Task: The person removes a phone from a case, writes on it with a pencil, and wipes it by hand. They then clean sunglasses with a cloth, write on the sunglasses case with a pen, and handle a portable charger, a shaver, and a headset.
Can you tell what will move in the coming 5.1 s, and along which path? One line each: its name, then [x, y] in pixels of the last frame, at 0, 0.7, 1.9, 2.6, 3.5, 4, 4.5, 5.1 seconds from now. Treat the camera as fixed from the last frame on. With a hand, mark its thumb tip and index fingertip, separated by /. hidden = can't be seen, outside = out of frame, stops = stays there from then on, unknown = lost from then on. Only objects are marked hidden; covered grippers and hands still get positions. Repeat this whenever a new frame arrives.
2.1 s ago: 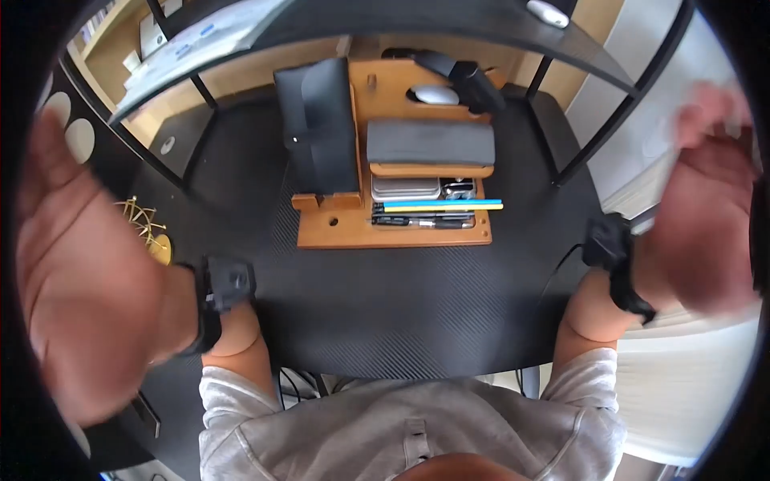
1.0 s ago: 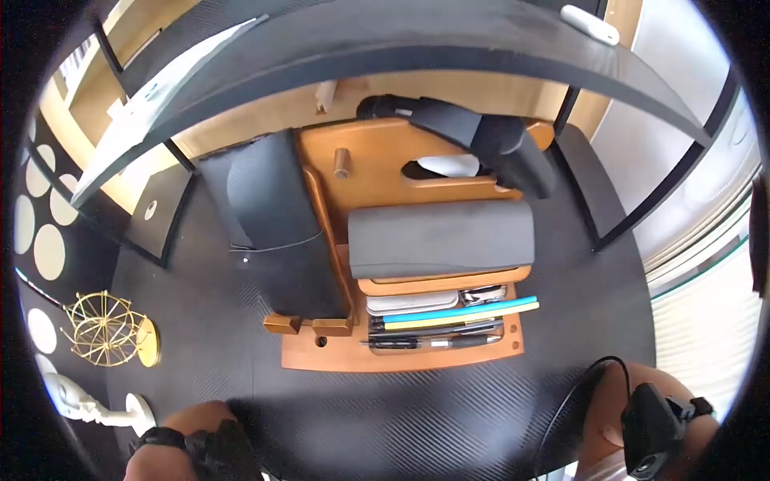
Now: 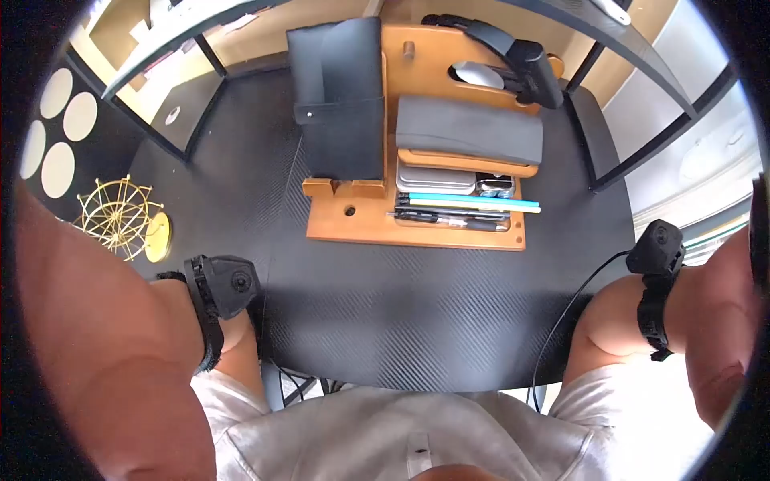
black and clear click pen: [449, 220] [449, 220] [449, 220] [448, 221] [449, 228] [448, 229] [447, 228] [439, 239]
right hand: [701, 327]/[736, 255] [689, 279]/[723, 236] [478, 229]/[483, 214] [479, 231]/[498, 221] [476, 232]/[484, 224] [474, 233]/[480, 224] [475, 236]/[480, 224] [470, 247]/[470, 232]

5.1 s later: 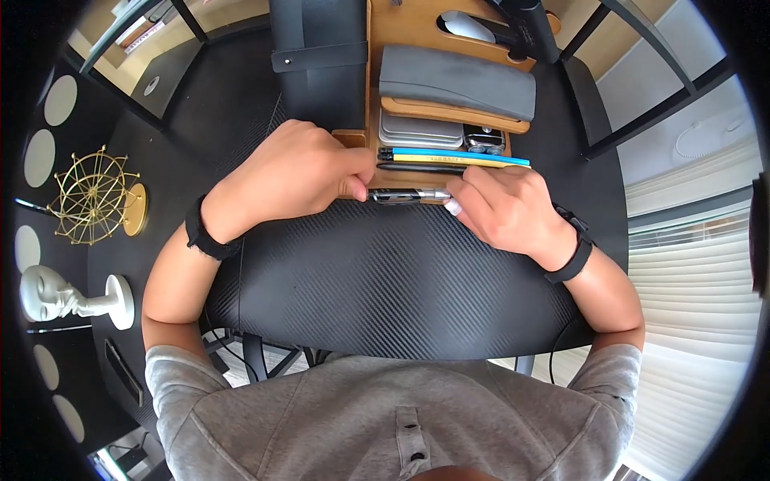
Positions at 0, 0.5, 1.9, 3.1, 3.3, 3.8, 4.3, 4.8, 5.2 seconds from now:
black and clear click pen: [425, 195] [435, 183] [437, 174] stops
black leather case with strap: [320, 57] [320, 57] [324, 52] [318, 51] [313, 52] [319, 49] [319, 46] [300, 50] [300, 60]
left hand: [362, 193]/[351, 181] [362, 185]/[351, 176] [306, 75]/[279, 37] [296, 80]/[278, 60] [294, 83]/[275, 65] [297, 88]/[281, 54] [308, 76]/outside [280, 64]/outside [283, 79]/[281, 32]
right hand: [458, 204]/[458, 187] [462, 192]/[467, 181] [465, 191]/[479, 183] [464, 190]/[477, 181] unknown

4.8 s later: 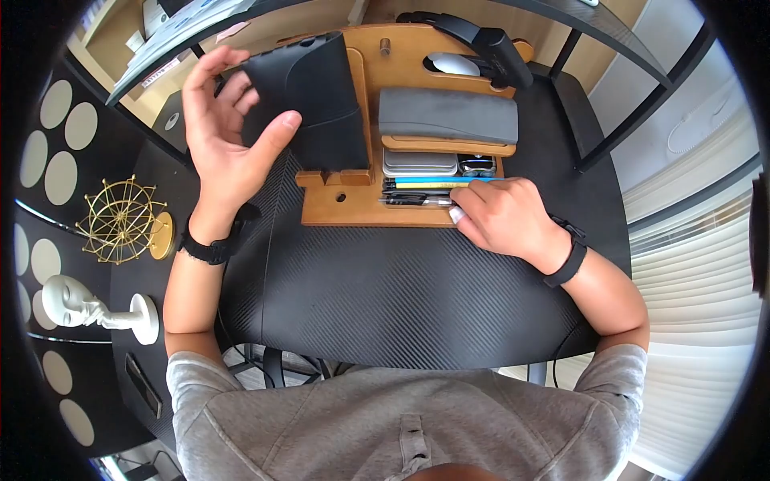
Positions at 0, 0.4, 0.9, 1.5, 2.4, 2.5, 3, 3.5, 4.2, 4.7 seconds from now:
black leather case with strap: [309, 105] [309, 110] [279, 99] [397, 209] [415, 278] [415, 278] [410, 251] [284, 86] [277, 97] [251, 106]
left hand: [294, 116]/[234, 44] [297, 127]/[292, 85] [252, 104]/[250, 67] [393, 233]/[375, 209] [400, 286]/[393, 253] [400, 285]/[393, 254] [390, 256]/[386, 228] [266, 94]/[260, 72] [225, 79]/[244, 63] [196, 80]/[220, 63]
right hand: [459, 211]/[470, 204] [458, 212]/[470, 204] [459, 212]/[468, 203] [448, 248]/[443, 222] [459, 276]/[458, 290] [459, 277]/[459, 290] [454, 269]/[452, 271] [451, 259]/[436, 225] [453, 255]/[439, 224] [449, 249]/[445, 228]

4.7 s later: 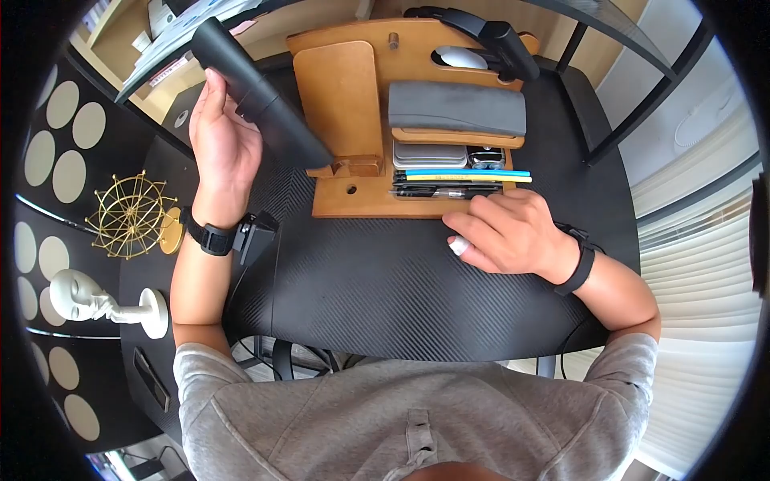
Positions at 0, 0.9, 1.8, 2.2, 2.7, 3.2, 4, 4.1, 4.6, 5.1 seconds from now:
black leather case with strap: [262, 100] [262, 132] [266, 164] [269, 185] [269, 185] [269, 185] [269, 185] [269, 185] hidden hidden
flat wooden board with slot: [340, 103] [340, 103] [340, 103] [340, 103] [338, 113] [273, 48] [310, 67] [316, 70] [394, 160] [430, 203]
small notched wooden bracket: [345, 167] [345, 167] [341, 168] [333, 131] [328, 99] [191, 99] [224, 73] [232, 72] [330, 107] [348, 107]
left hand: [207, 75]/[231, 59] [263, 88]/[267, 92] [309, 181]/[316, 152] [305, 150]/[309, 122] [306, 134]/[312, 115] [232, 105]/[201, 63] [267, 92]/[249, 68] [271, 95]/[261, 72] [341, 158]/[351, 140] [346, 143]/[366, 132]
right hand: [460, 239]/[456, 219] [458, 241]/[455, 219] [459, 241]/[458, 221] [460, 241]/[460, 222] [461, 240]/[462, 222] [459, 240]/[462, 222] [459, 239]/[461, 222] [459, 239]/[461, 221] [463, 241]/[427, 224] [467, 248]/[436, 244]

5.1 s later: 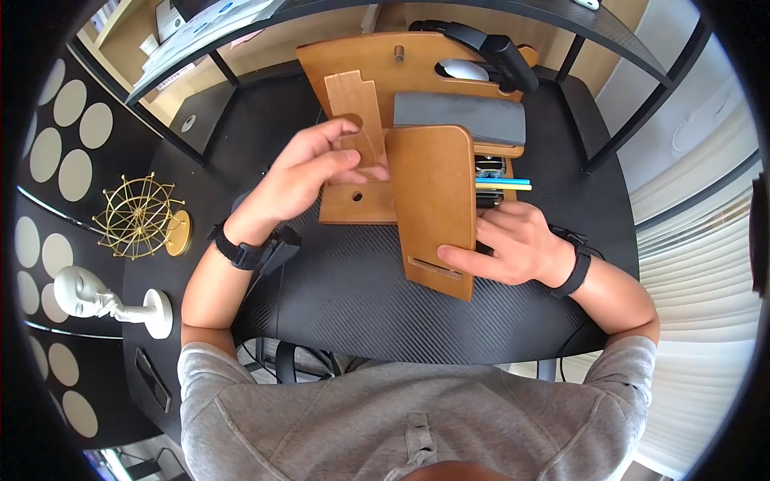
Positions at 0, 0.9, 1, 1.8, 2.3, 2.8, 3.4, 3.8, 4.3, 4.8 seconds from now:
flat wooden board with slot: [433, 209] [430, 220] [432, 225] [419, 241] [401, 237] [396, 239] stops
small notched wooden bracket: [357, 117] [395, 65] [409, 65] [407, 113] [424, 141] [414, 197] [404, 207] [405, 213] stops
black headset: [490, 53] [490, 53] [490, 53] [490, 53] [490, 53] [490, 53] [490, 53] [498, 60] [495, 51] [537, 52]
left hand: [355, 151]/[373, 141] [389, 87]/[363, 92] [388, 80]/[369, 89] [372, 77]/[376, 105] [403, 109]/[394, 131] [402, 171]/[393, 184] [398, 184]/[381, 198] [397, 189]/[379, 200] stops
right hand: [469, 252]/[439, 248] [466, 261]/[444, 257] [466, 262]/[446, 261] [465, 263]/[437, 259] [463, 252]/[426, 246] [459, 248]/[418, 237] [491, 183]/[487, 157] [522, 99]/[538, 70] [526, 81]/[535, 56] [560, 72]/[569, 50]

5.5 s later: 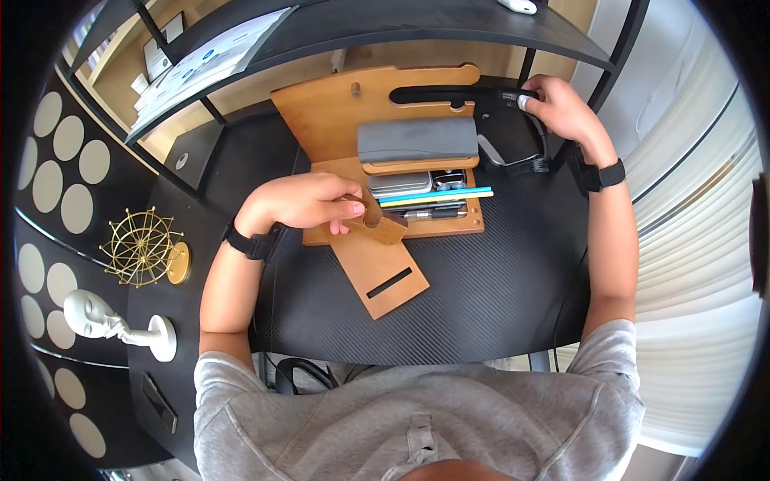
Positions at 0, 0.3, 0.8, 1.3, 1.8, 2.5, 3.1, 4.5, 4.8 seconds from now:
small notched wooden bracket: [375, 225] [375, 222] [379, 158] [391, 155] [408, 175] [483, 100] [471, 100] [464, 101] [465, 100]
black headset: [511, 130] [517, 152] [516, 169] hidden hidden [514, 177] stops
left hand: [363, 208]/[354, 217] [363, 206]/[354, 214] [348, 142]/[354, 164] [360, 133]/[382, 164] [377, 147]/[403, 182] [280, 417]/[320, 396] [286, 421]/[298, 408] [366, 182]/[385, 145] [368, 187]/[385, 145]
right hand: [523, 100]/[527, 91] [524, 128]/[522, 111] [523, 147]/[518, 126] [450, 152]/[447, 133] [449, 169]/[443, 152] [496, 110]/[502, 102] [478, 110]/[487, 107] [479, 112]/[474, 98] [480, 111]/[479, 99]

